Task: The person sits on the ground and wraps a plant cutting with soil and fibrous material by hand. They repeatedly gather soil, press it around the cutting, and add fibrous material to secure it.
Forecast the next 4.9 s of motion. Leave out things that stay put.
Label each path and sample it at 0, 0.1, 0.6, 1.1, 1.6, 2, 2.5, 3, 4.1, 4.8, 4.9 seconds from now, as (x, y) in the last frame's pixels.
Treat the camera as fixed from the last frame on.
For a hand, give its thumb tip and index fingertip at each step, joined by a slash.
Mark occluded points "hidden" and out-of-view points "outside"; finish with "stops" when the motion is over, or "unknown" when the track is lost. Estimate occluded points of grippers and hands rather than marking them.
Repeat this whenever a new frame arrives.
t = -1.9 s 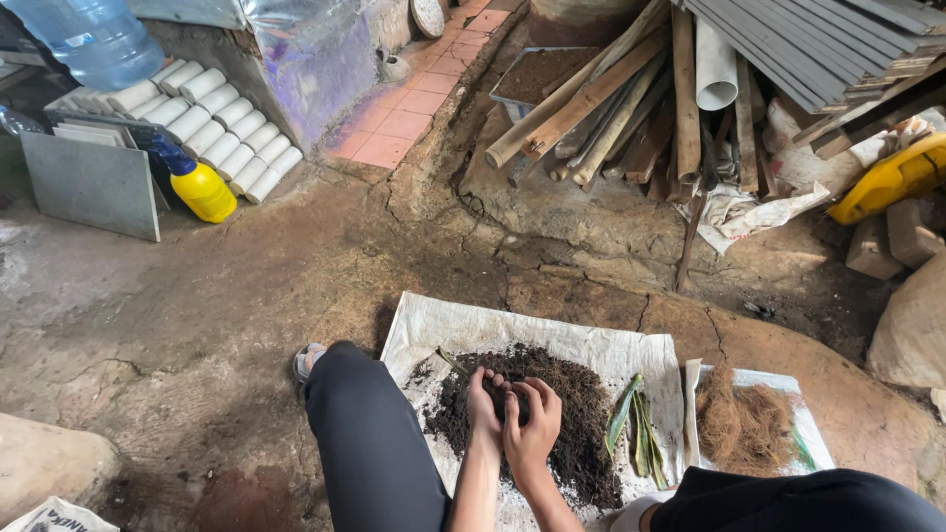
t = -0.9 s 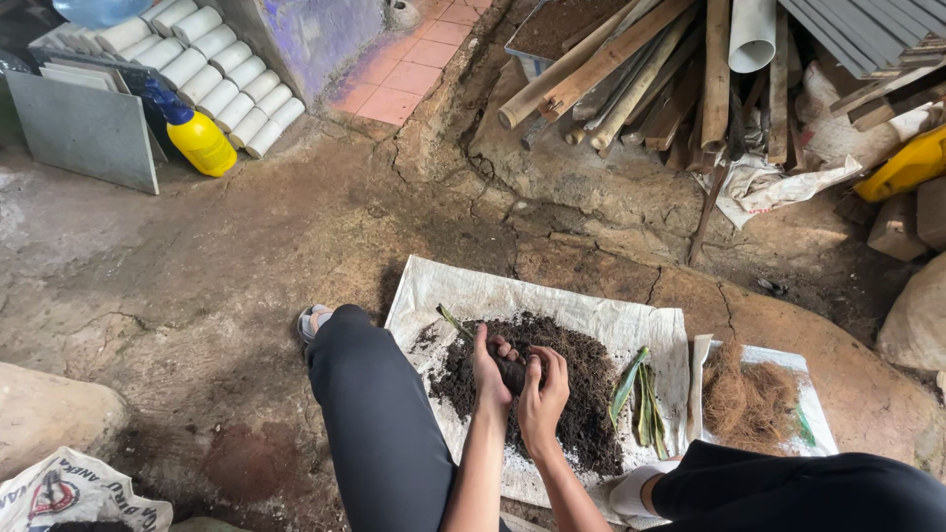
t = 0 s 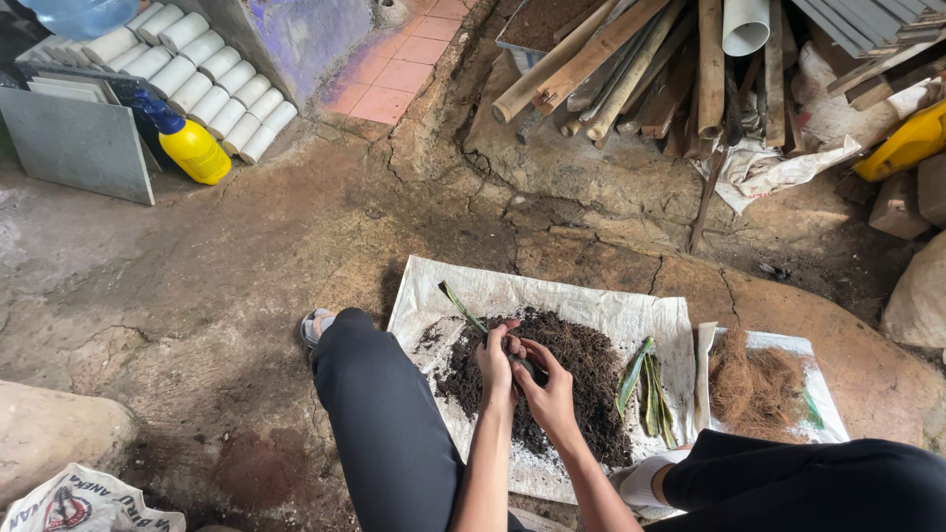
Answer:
plant cutting with packed soil ball: (510, 352) (509, 349) (516, 337) (498, 361) (505, 342) (500, 345) (493, 342) (503, 341) (517, 335) (516, 359) (527, 357)
left hand: (502, 326)/(517, 323) (495, 324)/(514, 330) (484, 315)/(505, 320) (449, 333)/(477, 344) (485, 322)/(487, 319) (496, 322)/(493, 327) (499, 319)/(492, 325) (490, 319)/(493, 318) (527, 329)/(512, 316) (496, 327)/(508, 331) (513, 327)/(524, 330)
right hand: (515, 367)/(523, 340) (516, 365)/(523, 341) (540, 355)/(537, 335) (509, 374)/(514, 359) (520, 363)/(530, 335) (514, 372)/(524, 340) (519, 363)/(517, 351) (535, 358)/(534, 338) (557, 341)/(521, 343) (563, 347)/(543, 332) (565, 346)/(551, 328)

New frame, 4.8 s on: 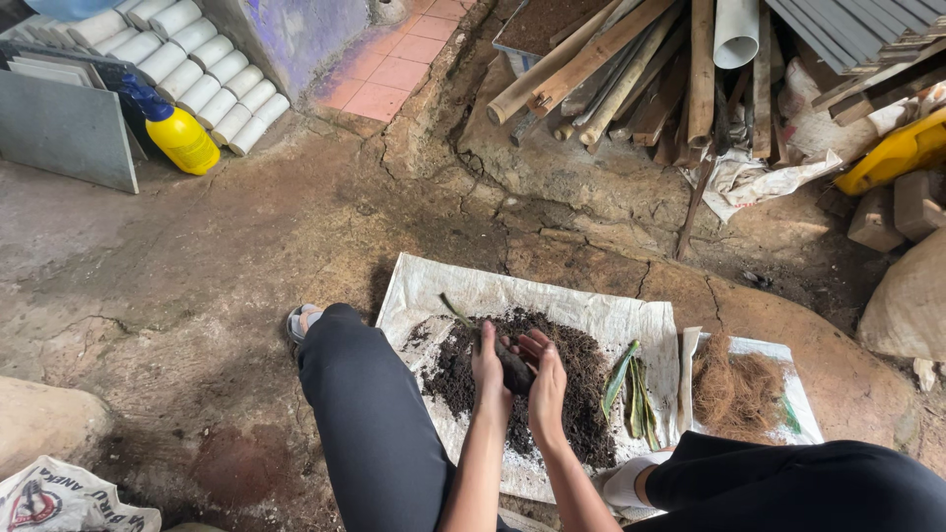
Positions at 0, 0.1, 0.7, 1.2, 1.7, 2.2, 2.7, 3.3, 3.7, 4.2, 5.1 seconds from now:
left hand: (485, 327)/(497, 331) (502, 328)/(512, 330) (454, 330)/(477, 340) (462, 328)/(466, 335) (473, 328)/(464, 333) (466, 330)/(460, 340) (476, 332)/(465, 338) (468, 331)/(466, 345) (519, 327)/(501, 326) (535, 344)/(526, 335) (469, 336)/(461, 345)
right hand: (551, 348)/(532, 333) (553, 347)/(540, 329) (548, 353)/(549, 332) (511, 379)/(517, 342) (524, 366)/(523, 357) (522, 372)/(527, 348) (520, 363)/(520, 355) (556, 347)/(551, 343) (562, 344)/(554, 341) (589, 338)/(579, 333) (517, 372)/(520, 357)

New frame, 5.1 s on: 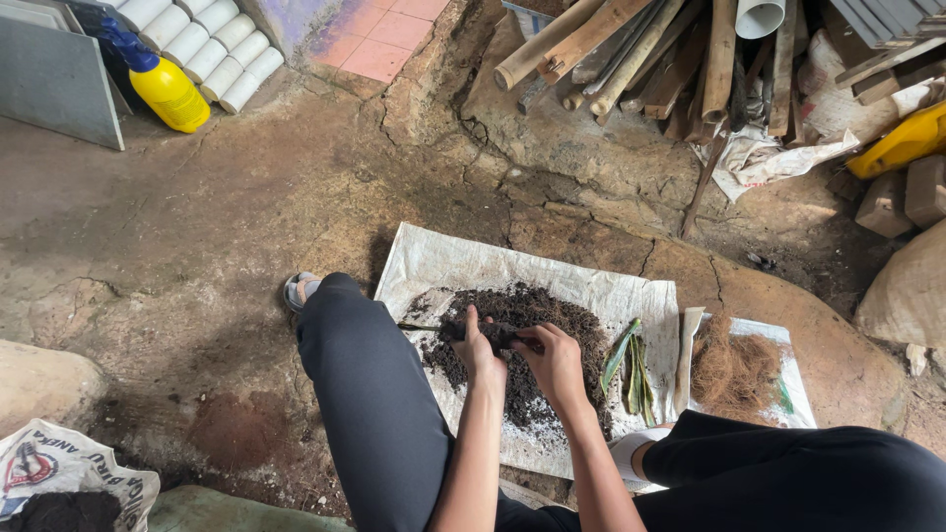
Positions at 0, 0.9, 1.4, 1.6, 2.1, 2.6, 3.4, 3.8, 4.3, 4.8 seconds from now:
left hand: (469, 309)/(460, 317) (465, 309)/(455, 321) (470, 309)/(458, 321) (465, 311)/(462, 325) (449, 315)/(470, 315) (454, 315)/(472, 315) (447, 317)/(476, 313) (433, 323)/(466, 318) (442, 316)/(469, 312) (458, 297)/(488, 300)
right hand: (517, 347)/(520, 332) (519, 343)/(526, 332) (519, 337)/(520, 328) (534, 328)/(532, 323) (511, 342)/(527, 348) (520, 336)/(527, 348) (517, 337)/(522, 354) (539, 332)/(530, 347) (517, 351)/(530, 355) (519, 340)/(533, 350)

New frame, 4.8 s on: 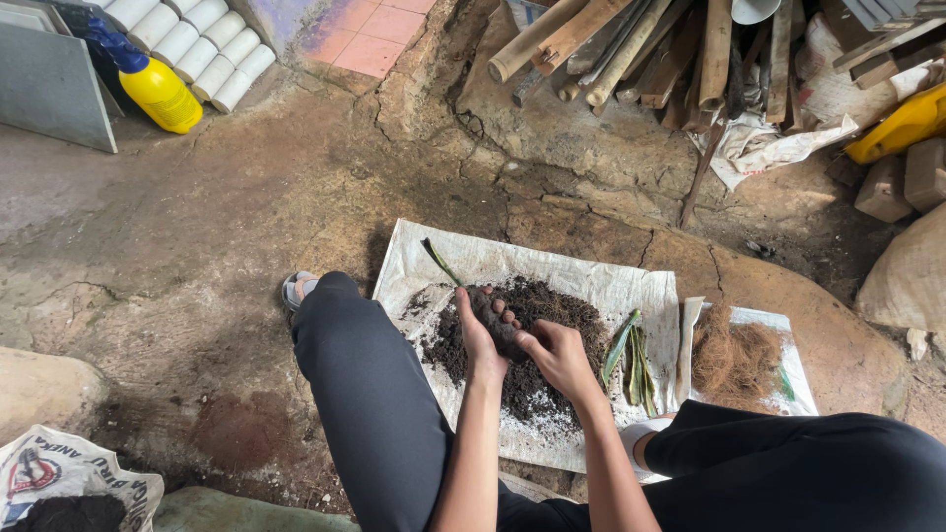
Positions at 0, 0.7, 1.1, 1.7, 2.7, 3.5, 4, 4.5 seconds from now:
plant cutting with packed soil ball: (492, 321) (490, 331) (496, 348) (519, 349) (508, 338) (530, 321) stops
left hand: (457, 293)/(487, 294) (456, 306)/(476, 307) (466, 325)/(481, 324) (489, 329)/(506, 330) (509, 304)/(508, 317) (515, 287)/(523, 295) (512, 285)/(519, 295) (510, 280)/(519, 287)
right hand: (519, 334)/(533, 344) (580, 342)/(588, 336) (619, 299)/(610, 263) (620, 299)/(601, 281) (574, 349)/(574, 346) (569, 343)/(560, 329) (599, 345)/(598, 346) (576, 346)/(580, 332)

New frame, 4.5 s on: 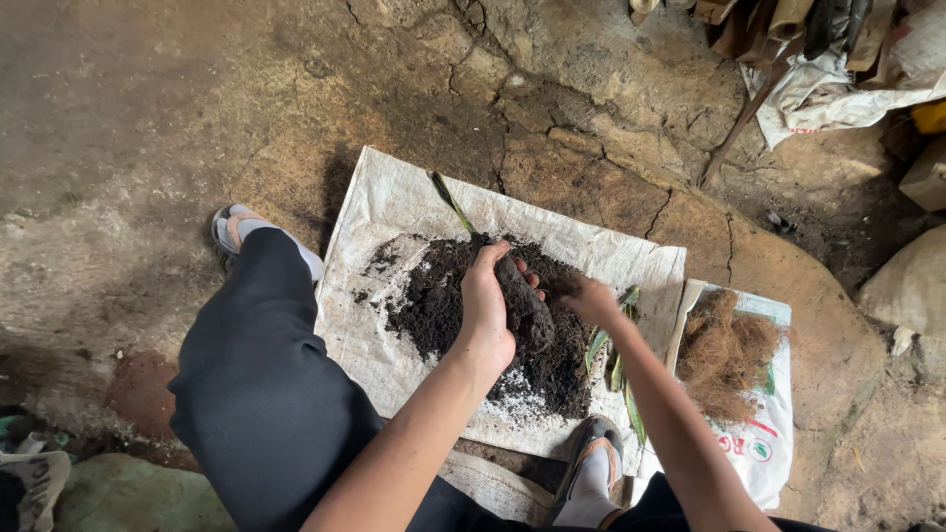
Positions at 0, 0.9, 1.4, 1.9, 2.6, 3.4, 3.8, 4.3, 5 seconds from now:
plant cutting with packed soil ball: (516, 291) (518, 287) (486, 281) (466, 283) (470, 277) (466, 257) (439, 280) (447, 267) (485, 247)
left hand: (502, 246)/(510, 255) (504, 242)/(512, 250) (468, 238)/(476, 240) (444, 241)/(452, 242) (448, 232)/(455, 236) (442, 208)/(452, 215) (413, 236)/(424, 238) (420, 218)/(429, 226) (441, 218)/(476, 226)
right hand: (560, 299)/(566, 283) (557, 290)/(553, 285) (535, 276)/(536, 276) (503, 260)/(505, 260) (504, 271)/(505, 256) (522, 275)/(517, 260) (451, 286)/(457, 268) (530, 227)/(533, 240) (517, 155)/(524, 175)

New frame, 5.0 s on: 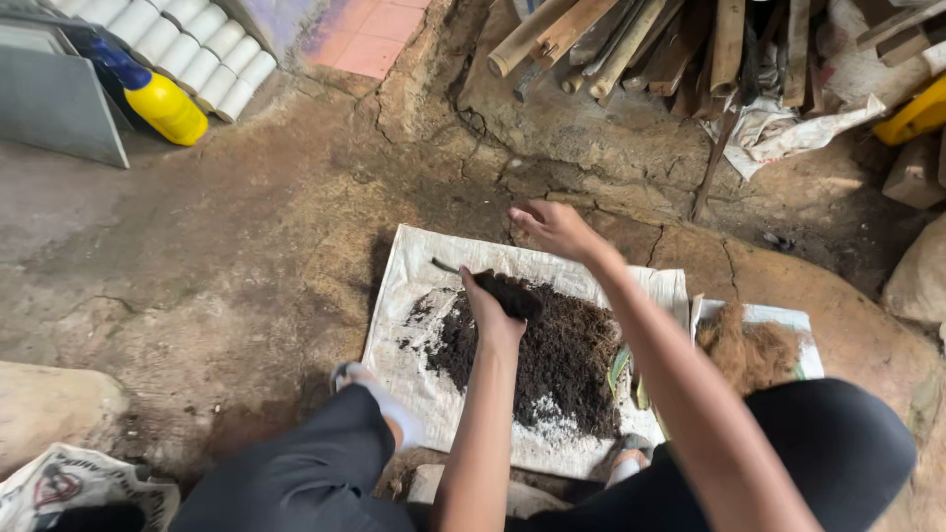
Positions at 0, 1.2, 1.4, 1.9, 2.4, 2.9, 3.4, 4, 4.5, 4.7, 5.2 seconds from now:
plant cutting with packed soil ball: (503, 294) (495, 376) (508, 345) (509, 314) (512, 342) (497, 355) (481, 354) (499, 344) (488, 345) (499, 339) (513, 355)
left hand: (463, 275)/(492, 278) (466, 363)/(492, 358) (486, 323)/(496, 326) (512, 298)/(509, 302) (492, 311)/(529, 316) (476, 319)/(490, 327) (465, 317)/(487, 329) (486, 316)/(514, 325) (475, 314)/(492, 322) (486, 307)/(501, 318) (497, 323)/(507, 328)
right hand: (514, 215)/(525, 232) (558, 362)/(531, 360) (542, 330)/(520, 341) (519, 295)/(506, 326) (542, 306)/(532, 328) (544, 414)/(570, 382) (516, 397)/(509, 369) (503, 404)/(502, 387) (533, 338)/(522, 332) (543, 334)/(529, 320) (541, 365)/(525, 350)

